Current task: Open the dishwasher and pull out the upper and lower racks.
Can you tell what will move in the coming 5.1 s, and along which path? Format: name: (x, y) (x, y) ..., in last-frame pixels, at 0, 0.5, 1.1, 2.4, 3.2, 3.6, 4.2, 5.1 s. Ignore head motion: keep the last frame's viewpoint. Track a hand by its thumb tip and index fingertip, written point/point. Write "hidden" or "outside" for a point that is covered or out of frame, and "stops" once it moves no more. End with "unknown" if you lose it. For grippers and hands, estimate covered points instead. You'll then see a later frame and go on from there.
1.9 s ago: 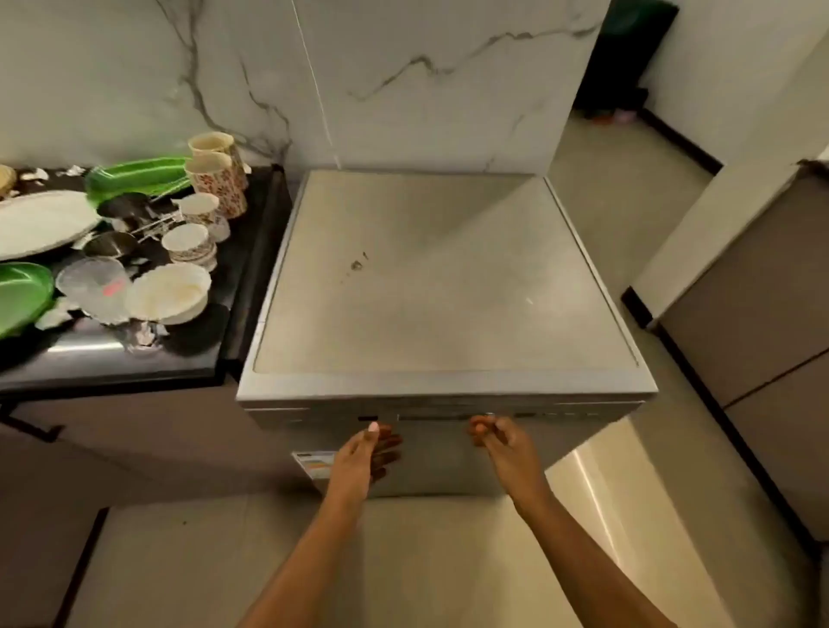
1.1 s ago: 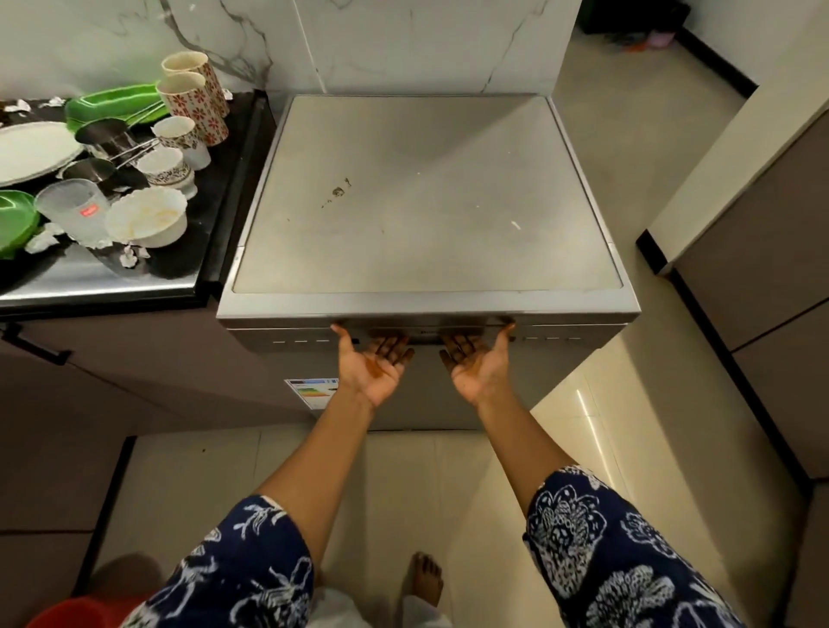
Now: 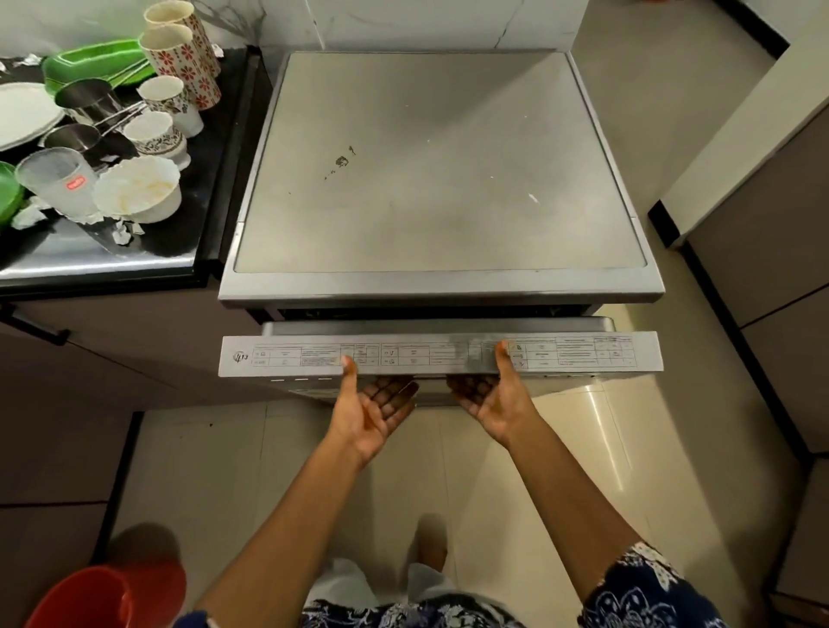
silver dishwasher door: (438, 373) (437, 371) (434, 479) (425, 493) (429, 500) stops
upper wire dishwasher rack: hidden hidden (422, 318) (422, 318) (422, 318) (422, 318) (427, 292) (429, 338)
left hand: (351, 357)/(400, 373) (403, 358)/(373, 320) (407, 566)/(385, 483) outside/(393, 621) (397, 606)/(390, 571) (372, 419)/(362, 383) (388, 353)/(372, 323) (388, 413)/(368, 418)
right hand: (494, 344)/(467, 362) (442, 352)/(464, 314) (439, 566)/(458, 484) outside/(441, 617) (439, 612)/(439, 572) (437, 407)/(441, 372) (447, 344)/(453, 320) (447, 420)/(458, 410)

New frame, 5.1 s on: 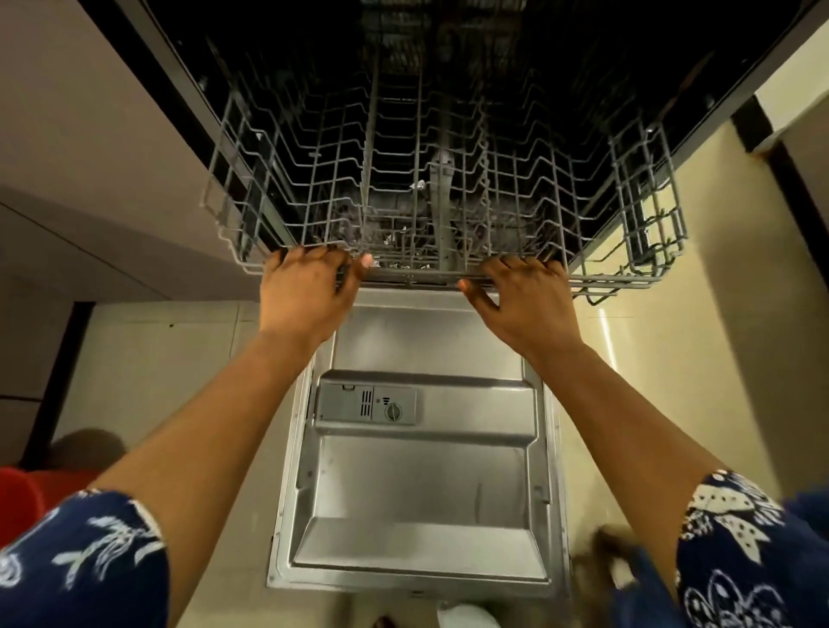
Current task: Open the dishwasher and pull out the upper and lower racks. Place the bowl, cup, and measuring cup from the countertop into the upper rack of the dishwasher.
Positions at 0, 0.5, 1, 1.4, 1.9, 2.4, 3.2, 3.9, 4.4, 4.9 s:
upper wire dishwasher rack: (443, 162) (443, 197) (440, 256) (442, 260) (440, 279) (448, 293) stops
left hand: (367, 256)/(340, 276) (348, 321)/(353, 310) (321, 419)/(324, 404) (354, 433)/(336, 433) (346, 484)/(327, 482) outside outside outside outside outside
right hand: (463, 278)/(481, 273) (470, 323)/(488, 322) (457, 432)/(481, 428) (496, 449)/(517, 434) (480, 499)/(505, 487) outside/(12, 157) outside outside outside outside

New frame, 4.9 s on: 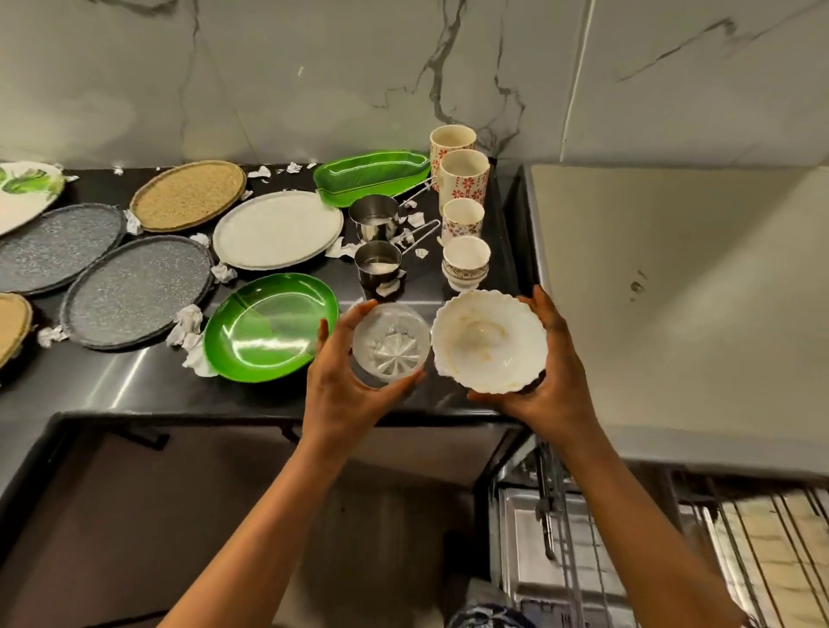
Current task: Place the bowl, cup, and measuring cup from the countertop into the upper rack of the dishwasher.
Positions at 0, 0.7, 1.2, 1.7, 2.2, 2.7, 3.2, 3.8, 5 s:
clear plastic cup: (390, 344) outside outside outside outside outside outside outside outside
white scalloped bowl: (488, 342) outside outside outside outside outside outside outside outside
left hand: (427, 373)/(379, 302) outside/(530, 611) outside outside outside outside outside outside outside
right hand: (465, 390)/(527, 287) outside outside outside outside outside outside outside outside

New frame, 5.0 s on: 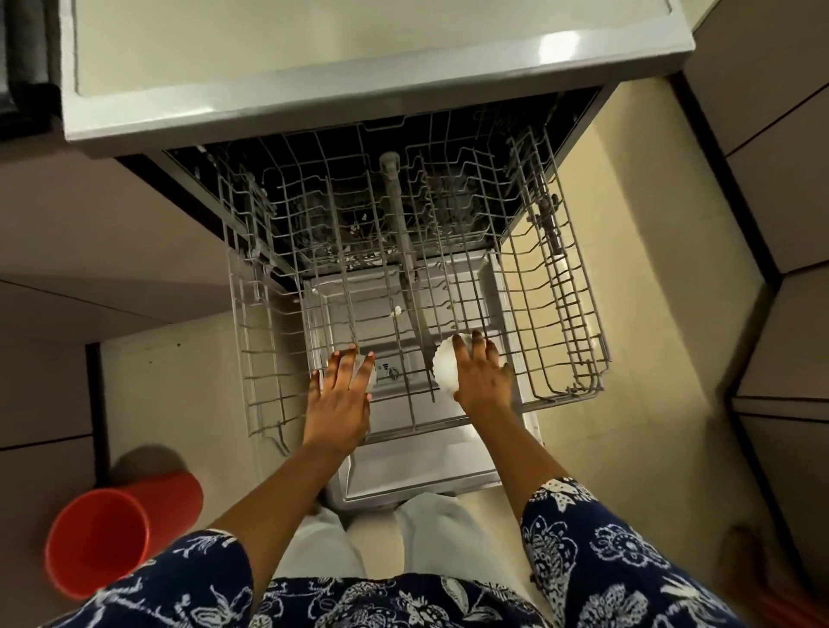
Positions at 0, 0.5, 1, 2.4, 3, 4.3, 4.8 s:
small white patterned cup: outside outside outside outside outside (229, 398) (253, 407)
small patterned cup with yellowish base: hidden hidden outside outside outside (425, 389) (403, 367)
left hand: (367, 390)/(365, 347) (284, 325)/(273, 278) outside outside outside (249, 426)/(210, 368) (282, 426)/(231, 385)
right hand: (457, 393)/(460, 332) (368, 343)/(377, 282) outside outside outside (404, 411)/(444, 368) (404, 391)/(407, 341)

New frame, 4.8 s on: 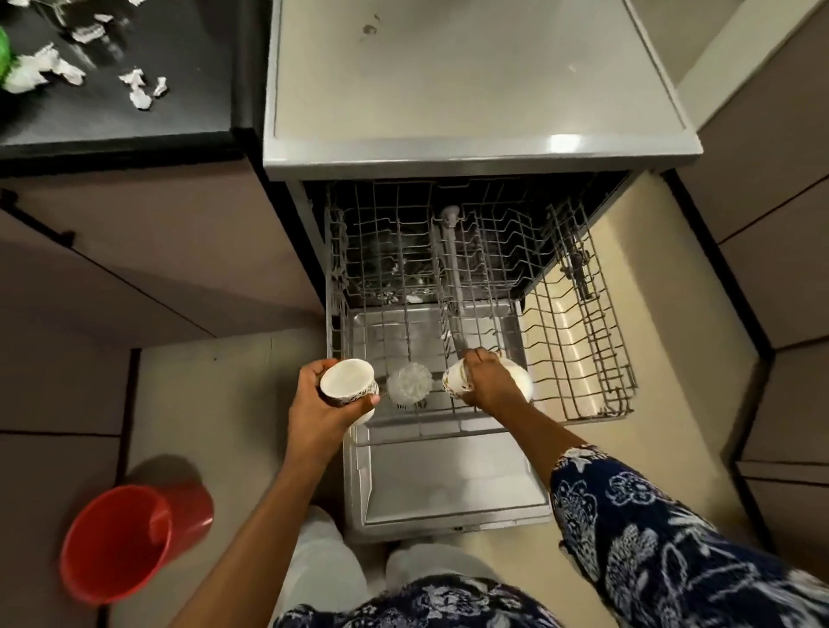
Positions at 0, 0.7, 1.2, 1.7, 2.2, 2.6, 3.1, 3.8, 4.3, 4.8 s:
small white patterned cup: (350, 386) (354, 390) (357, 396) (357, 395) (368, 386) (416, 383) (494, 342) (484, 336) (475, 336) (454, 331)
left hand: (379, 400)/(338, 364) (384, 408)/(343, 370) (386, 414)/(345, 374) (386, 415)/(347, 375) (399, 410)/(359, 365) (435, 413)/(407, 358) (433, 404)/(420, 346) (408, 404)/(399, 363) (403, 396)/(432, 363) (370, 362)/(356, 319)
right hand: (459, 397)/(463, 356) (461, 398)/(452, 366) (460, 402)/(452, 363) (454, 400)/(454, 363) (456, 410)/(453, 352) (444, 377)/(422, 382) (506, 337)/(506, 341) (483, 330)/(494, 322) (467, 335)/(484, 320) (453, 341)/(461, 315)

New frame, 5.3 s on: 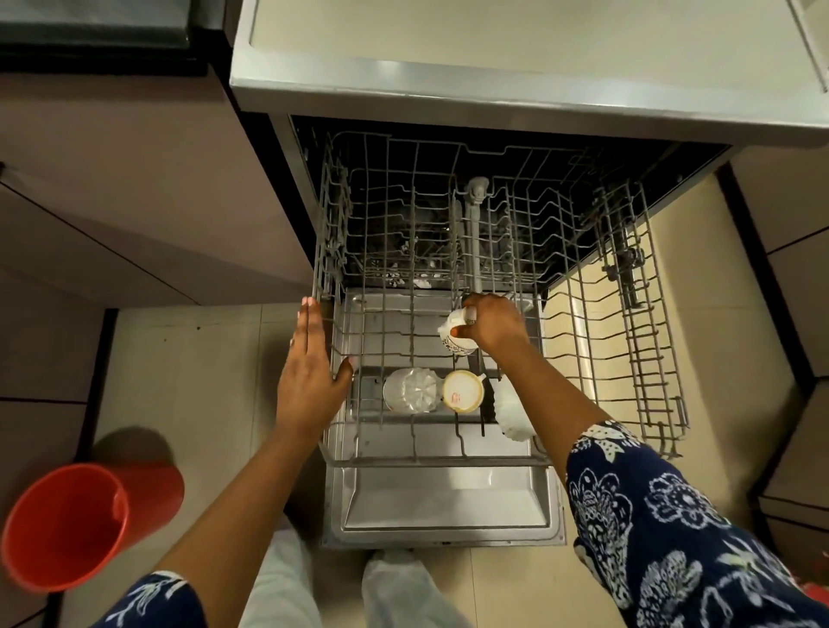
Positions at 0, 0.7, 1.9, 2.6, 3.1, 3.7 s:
left hand: (354, 356)/(309, 298) (343, 349)/(303, 287) outside outside outside outside
right hand: (455, 328)/(467, 301) (437, 328)/(466, 291) outside outside outside outside

